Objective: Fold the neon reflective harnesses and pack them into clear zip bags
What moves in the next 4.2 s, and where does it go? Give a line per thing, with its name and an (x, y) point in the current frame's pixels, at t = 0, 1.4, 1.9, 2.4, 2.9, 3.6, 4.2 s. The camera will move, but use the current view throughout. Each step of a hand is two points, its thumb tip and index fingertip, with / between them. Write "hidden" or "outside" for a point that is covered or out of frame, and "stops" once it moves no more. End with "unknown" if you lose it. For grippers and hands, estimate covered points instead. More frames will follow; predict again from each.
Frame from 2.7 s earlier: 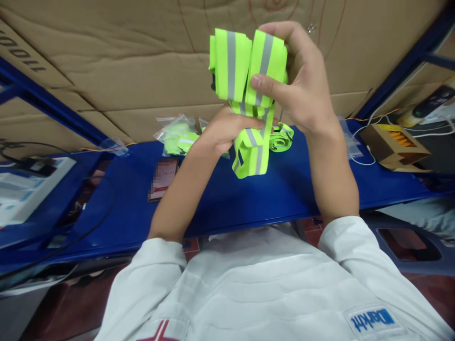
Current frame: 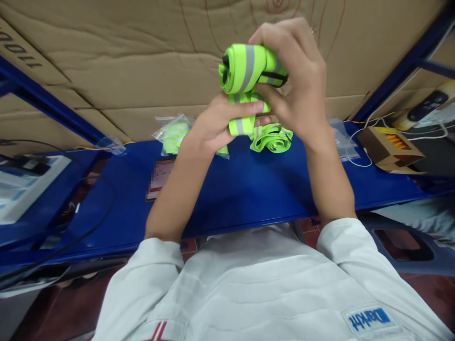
neon reflective harness: (250, 81) (283, 53) (256, 59) (246, 56) (229, 68) (269, 127) (249, 115)
clear zip bag: (343, 141) (343, 141) (343, 141) (343, 141) (330, 141) (271, 101) (259, 63)
left hand: (264, 103)/(267, 82) (277, 114)/(281, 109) (267, 112)/(263, 62) (258, 79)/(253, 59) (239, 73)/(239, 56) (275, 137)/(271, 109) (260, 122)/(256, 104)
right hand: (259, 79)/(246, 46) (318, 11)/(286, 31) (294, 18)/(265, 45) unknown

